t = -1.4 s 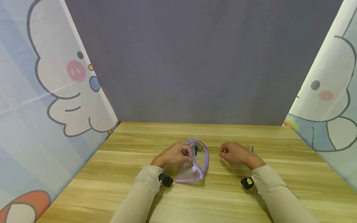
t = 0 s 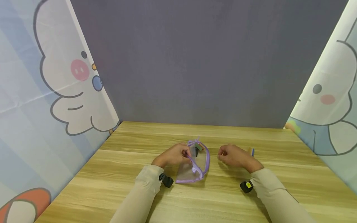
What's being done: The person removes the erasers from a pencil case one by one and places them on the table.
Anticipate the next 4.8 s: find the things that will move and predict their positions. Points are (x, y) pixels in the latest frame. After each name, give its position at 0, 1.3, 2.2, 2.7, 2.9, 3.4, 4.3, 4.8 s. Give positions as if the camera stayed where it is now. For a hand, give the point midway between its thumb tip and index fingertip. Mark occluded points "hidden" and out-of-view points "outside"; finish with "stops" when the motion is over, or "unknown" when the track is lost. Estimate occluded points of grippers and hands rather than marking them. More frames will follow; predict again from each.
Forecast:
right hand: (220, 160) (203, 154) (201, 148) (201, 148) (201, 149) (200, 149) (202, 154) (201, 153)

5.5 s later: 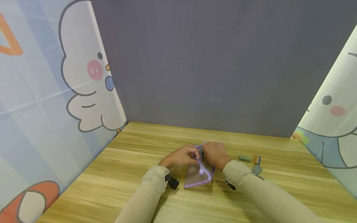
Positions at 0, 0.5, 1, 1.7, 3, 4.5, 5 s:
green eraser: hidden hidden (208, 151) (211, 150) (218, 152) (227, 151) (231, 152)
right hand: (208, 157) (211, 157) (213, 158) (214, 158) (222, 158) (233, 157) (237, 157)

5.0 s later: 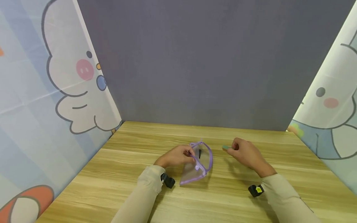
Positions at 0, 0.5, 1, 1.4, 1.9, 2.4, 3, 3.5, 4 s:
green eraser: (227, 148) (231, 148) (235, 149) (236, 149) (238, 150) (238, 153) stops
right hand: (233, 153) (237, 152) (240, 152) (242, 153) (244, 154) (244, 156) (244, 157) stops

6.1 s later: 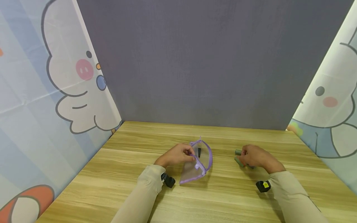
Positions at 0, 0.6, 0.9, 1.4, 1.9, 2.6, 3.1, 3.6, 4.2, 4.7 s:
right hand: (245, 163) (243, 160) (241, 158) (238, 157) (234, 157) (229, 158) (223, 159) (218, 160) (210, 159) (206, 157)

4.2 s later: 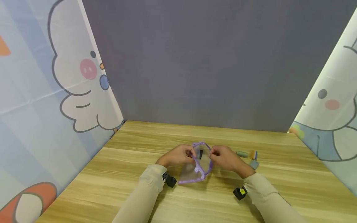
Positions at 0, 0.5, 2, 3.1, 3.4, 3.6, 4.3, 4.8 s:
right hand: (211, 159) (207, 158) (203, 158) (203, 161) (203, 161) (203, 161) (203, 161) (201, 163)

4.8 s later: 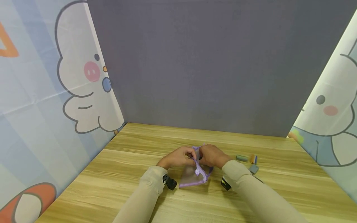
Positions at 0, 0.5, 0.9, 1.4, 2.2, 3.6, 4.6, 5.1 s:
black eraser: (201, 157) (201, 157) (201, 158) (201, 158) (204, 160) (214, 160) (223, 154) (231, 152)
right hand: (201, 165) (202, 165) (202, 167) (202, 166) (203, 165) (209, 162) (220, 157) (229, 156)

